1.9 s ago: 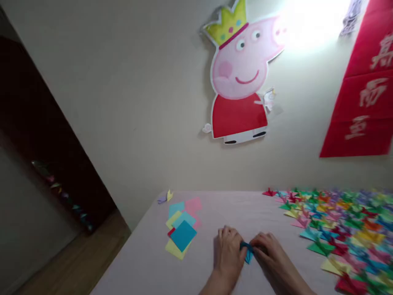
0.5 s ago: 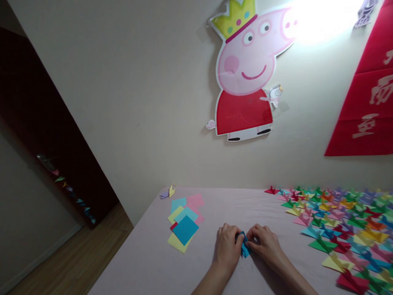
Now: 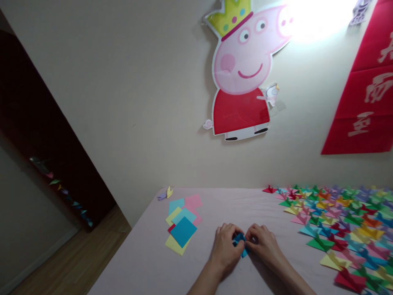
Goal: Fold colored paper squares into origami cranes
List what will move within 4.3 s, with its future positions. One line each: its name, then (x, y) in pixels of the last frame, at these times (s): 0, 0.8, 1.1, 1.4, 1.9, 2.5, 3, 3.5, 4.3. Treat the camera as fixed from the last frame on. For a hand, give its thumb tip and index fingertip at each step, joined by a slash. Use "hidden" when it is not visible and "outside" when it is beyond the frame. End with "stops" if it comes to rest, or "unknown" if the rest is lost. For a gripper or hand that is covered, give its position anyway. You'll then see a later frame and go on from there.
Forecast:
blue folded origami paper: (241, 243) (243, 232) (243, 232) (245, 233) (247, 238) (242, 230) (243, 232) (245, 235) (243, 238)
left hand: (241, 241)/(243, 238) (242, 231)/(236, 222) unknown
right hand: (248, 240)/(247, 243) (246, 230)/(250, 237) (246, 232)/(246, 235) (246, 234)/(243, 234) (246, 233)/(244, 235) (246, 231)/(245, 232) stops

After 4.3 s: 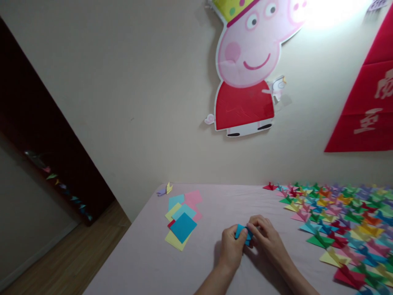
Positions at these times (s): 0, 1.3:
left hand: (245, 227)/(248, 238) (245, 257)/(245, 238)

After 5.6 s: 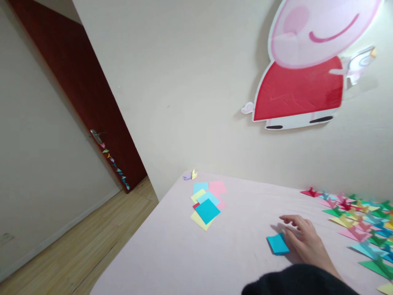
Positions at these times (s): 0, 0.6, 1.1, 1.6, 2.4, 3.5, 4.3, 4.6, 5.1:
right hand: (285, 227)/(282, 221) (286, 226)/(281, 220) (290, 244)/(285, 245) (284, 250)/(282, 247) (289, 248)/(286, 249) (287, 242)/(286, 245) (284, 241)/(281, 241) (281, 239)/(281, 240) (281, 236)/(284, 241)

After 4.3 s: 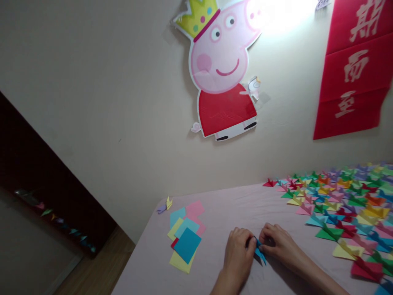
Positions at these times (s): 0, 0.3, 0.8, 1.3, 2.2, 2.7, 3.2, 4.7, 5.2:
blue folded origami paper: (259, 252) (258, 250) (259, 252) (253, 233) (260, 236) (259, 234) (258, 235) (259, 237) (258, 241)
left hand: (251, 241)/(256, 245) (258, 246)/(257, 245) (253, 240)/(255, 243) (261, 239)/(262, 237) (267, 243)/(270, 241) (262, 236)/(265, 238) (261, 239)/(264, 239) (259, 232)/(264, 244) (270, 266)/(258, 239)
right hand: (264, 246)/(262, 246) (261, 244)/(262, 246) (260, 242)/(263, 246) (257, 234)/(258, 237) (256, 235)/(255, 236) (256, 231)/(258, 236) (255, 234)/(258, 238) (266, 220)/(265, 228) (259, 233)/(258, 237)

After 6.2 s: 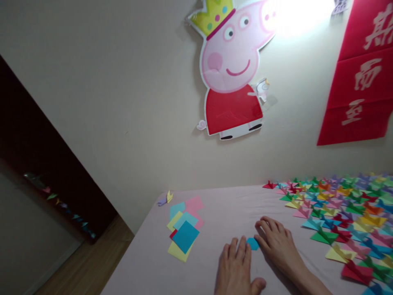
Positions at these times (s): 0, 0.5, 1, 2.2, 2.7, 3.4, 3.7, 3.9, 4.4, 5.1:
blue folded origami paper: (252, 243) (253, 242) (254, 241) (248, 235) (250, 226) (251, 235) (251, 235) (250, 234) stops
left hand: (266, 281)/(251, 244) (258, 261)/(247, 235) (253, 245)/(255, 241) (240, 234)/(244, 238) (245, 232)/(248, 233) (251, 234)/(250, 241) (251, 233)/(248, 240) (250, 232)/(246, 239) stops
right hand: (259, 234)/(257, 226) (261, 233)/(256, 225) (262, 233)/(255, 228) (261, 231)/(263, 236) (250, 229)/(249, 233) (253, 231)/(254, 236) stops

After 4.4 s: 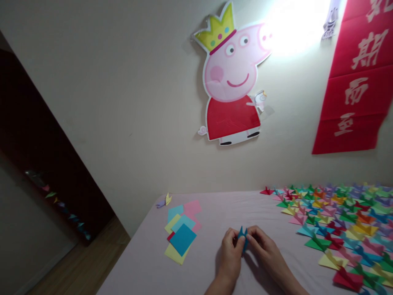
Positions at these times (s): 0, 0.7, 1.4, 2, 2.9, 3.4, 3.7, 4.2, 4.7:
blue folded origami paper: (243, 238) (244, 237) (242, 234) (247, 238) (248, 240) (247, 237) (246, 238) (247, 242) (251, 247)
left hand: (244, 237)/(242, 242) (243, 236)/(241, 242) (241, 236)/(242, 240) (243, 236)/(243, 238) (243, 233)/(242, 240) (244, 238)/(243, 242) (243, 237)/(240, 241) (246, 240)/(242, 246) (251, 243)/(247, 250)

